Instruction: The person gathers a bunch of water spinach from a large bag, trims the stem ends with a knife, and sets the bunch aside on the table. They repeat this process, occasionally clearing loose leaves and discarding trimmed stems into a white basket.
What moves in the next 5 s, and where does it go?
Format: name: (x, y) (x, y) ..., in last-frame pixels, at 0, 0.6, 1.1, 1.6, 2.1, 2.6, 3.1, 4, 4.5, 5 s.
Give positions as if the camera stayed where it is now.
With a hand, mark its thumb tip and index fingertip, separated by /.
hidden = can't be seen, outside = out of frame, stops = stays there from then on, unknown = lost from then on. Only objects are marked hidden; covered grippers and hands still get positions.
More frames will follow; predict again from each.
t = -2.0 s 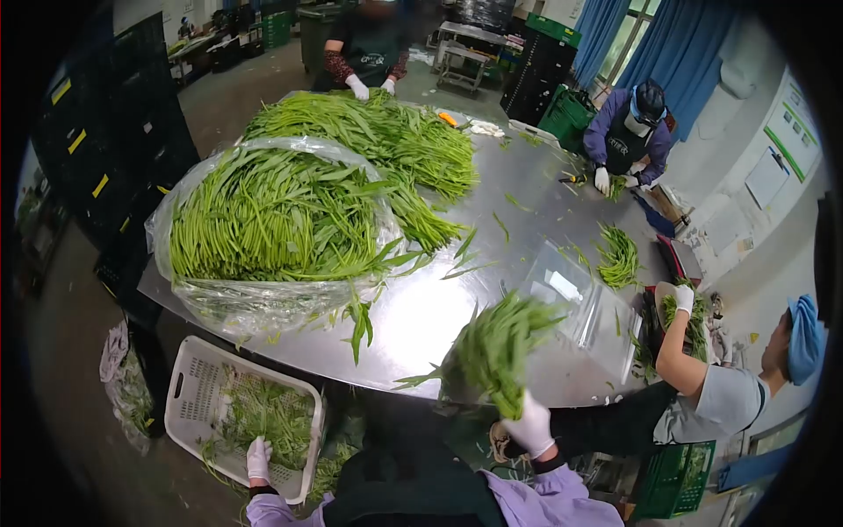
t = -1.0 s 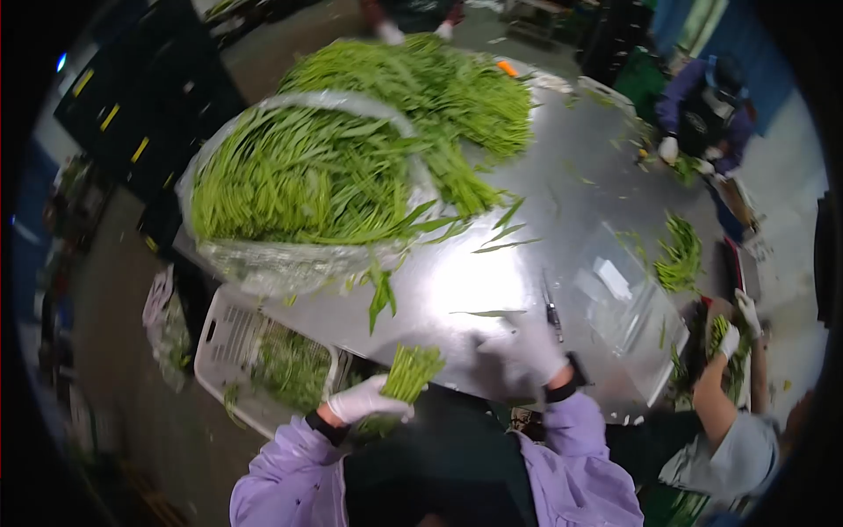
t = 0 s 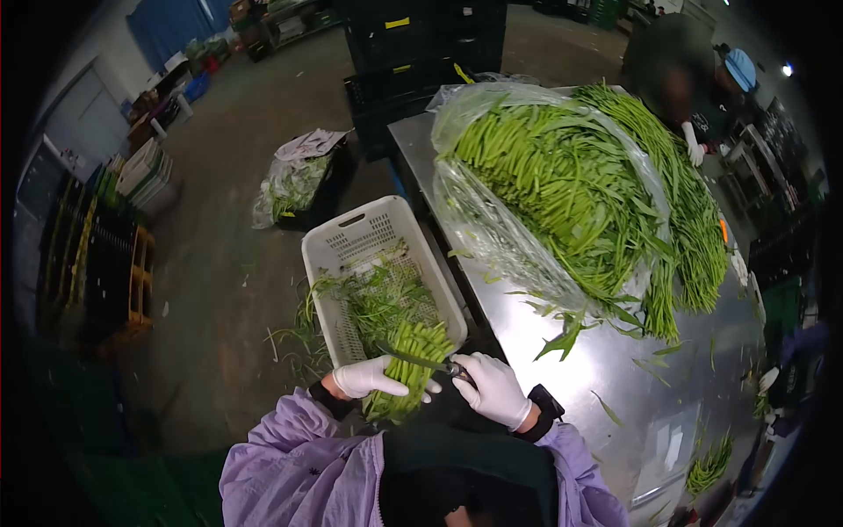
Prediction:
bunch of water spinach: (406, 373) (364, 343) (348, 321) (363, 312) (403, 310) (580, 318) (649, 381) (614, 389) (616, 383) (619, 430)
knife with dark handle: (428, 362) (397, 344) (380, 332) (445, 328) (557, 379) (582, 361) stops
left hand: (409, 394)/(432, 378) (363, 364)/(388, 361) (388, 352)/(394, 345) (410, 357)/(414, 336) (392, 280)/(398, 262) (570, 426)/(591, 426) (602, 453)/(625, 454) (611, 437)/(618, 423) (593, 426)/(596, 430) (605, 441)/(610, 438)
right hand: (459, 382)/(460, 364) (419, 353)/(421, 342) (409, 336)/(413, 329) (452, 346)/(460, 339) (549, 387)/(547, 389) (593, 398)/(557, 384) (610, 431)/(609, 417) (616, 441)/(635, 422) (621, 464)/(644, 452) (625, 453)/(629, 439)

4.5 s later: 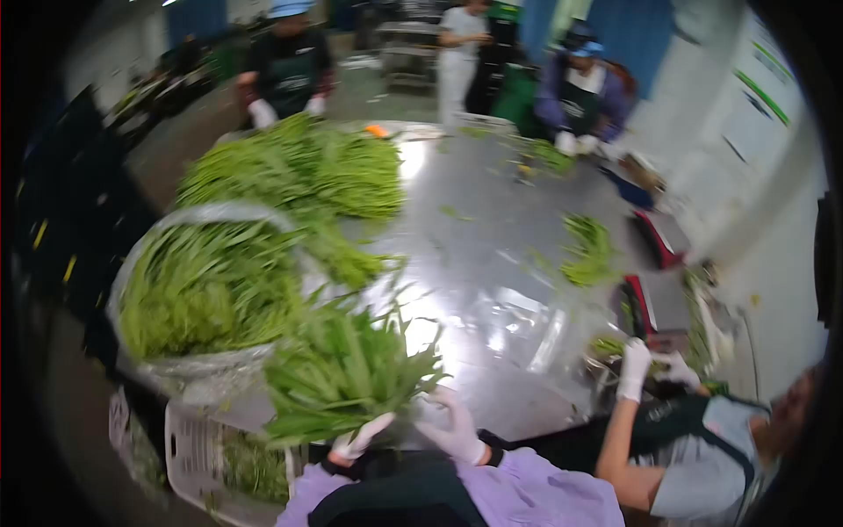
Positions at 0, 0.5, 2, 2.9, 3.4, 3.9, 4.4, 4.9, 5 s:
bunch of water spinach: (349, 372) (384, 402) (359, 306) (295, 376) (261, 400) (268, 422) (264, 428) (248, 410) (254, 410)
left hand: (375, 415)/(389, 410) (391, 418)/(398, 407) (394, 431)/(418, 418) (296, 391)/(314, 382) (272, 437)/(279, 410) (276, 465)/(285, 433) (244, 449)/(238, 423) (216, 403)/(228, 383) (225, 402)/(239, 382)
right hand: (414, 425)/(423, 393) (409, 413)/(398, 399) (360, 306)/(361, 277) (368, 416)/(350, 397) (282, 416)/(283, 344) (304, 431)/(322, 436) (435, 410)/(440, 422) (320, 386)/(316, 379) (302, 406)/(300, 386)

